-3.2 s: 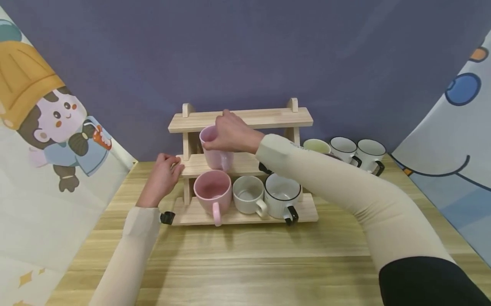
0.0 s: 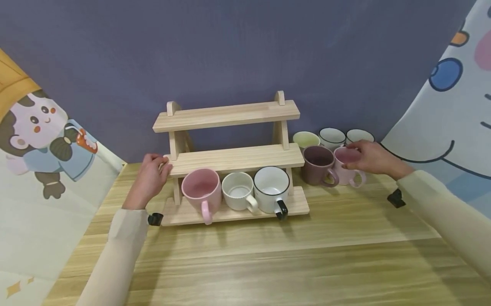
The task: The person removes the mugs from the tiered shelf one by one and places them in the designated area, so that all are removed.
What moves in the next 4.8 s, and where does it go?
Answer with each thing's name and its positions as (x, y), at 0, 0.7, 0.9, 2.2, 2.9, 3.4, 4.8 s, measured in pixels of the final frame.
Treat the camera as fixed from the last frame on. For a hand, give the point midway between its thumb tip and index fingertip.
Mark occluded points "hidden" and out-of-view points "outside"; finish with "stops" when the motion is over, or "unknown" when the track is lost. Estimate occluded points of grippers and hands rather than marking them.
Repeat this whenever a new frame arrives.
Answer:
large white mug with black rim: (272, 190) (272, 190) (272, 190) (270, 191) (305, 189) (362, 187) (380, 173)
right hand: (348, 158) (326, 151) (317, 156) (267, 184) (305, 180) (363, 177) (383, 165)

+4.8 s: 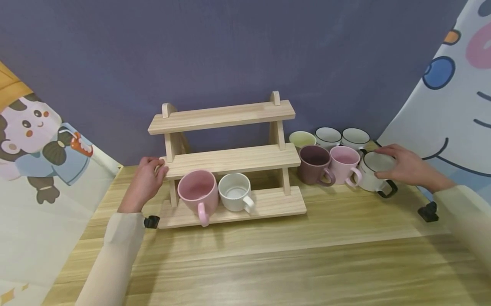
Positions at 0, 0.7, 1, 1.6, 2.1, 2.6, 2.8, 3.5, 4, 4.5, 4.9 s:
small cream mug: (235, 192) (235, 192) (235, 192) (235, 192) (235, 192) (235, 192) (236, 192) (239, 195) (240, 197) (273, 194) (309, 194)
right hand: (379, 163) (375, 162) (364, 155) (313, 160) (273, 181) (247, 204) (248, 206) (239, 196) (235, 194) (270, 190) (307, 190)

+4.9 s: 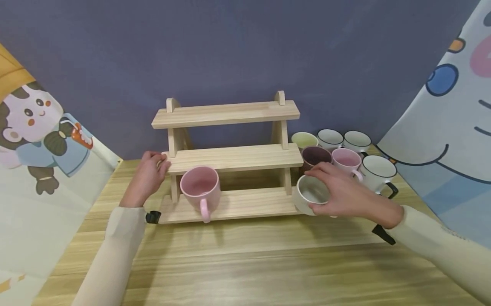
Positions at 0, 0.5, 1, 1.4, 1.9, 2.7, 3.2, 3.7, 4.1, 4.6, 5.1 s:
small cream mug: (311, 195) (326, 197) (323, 198) (321, 196) stops
wide rose pink mug: (200, 189) (200, 189) (200, 189) (200, 189) (200, 189) (200, 189) (200, 189) (200, 190) (200, 189) (212, 196) (249, 202)
right hand: (310, 191) (325, 193) (322, 195) (321, 195) (314, 194) (273, 183) (220, 178) (194, 187) (195, 187) (207, 194) (243, 197)

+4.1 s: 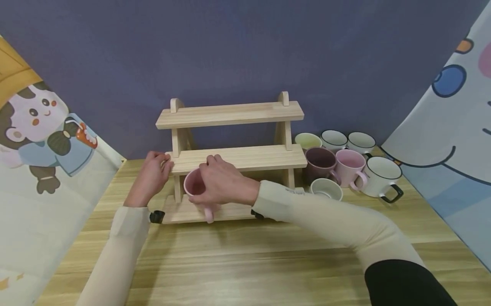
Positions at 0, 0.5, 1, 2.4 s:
wide rose pink mug: (203, 190) (216, 196) (252, 203) (370, 220)
right hand: (198, 187) (211, 194) (247, 198) (373, 216)

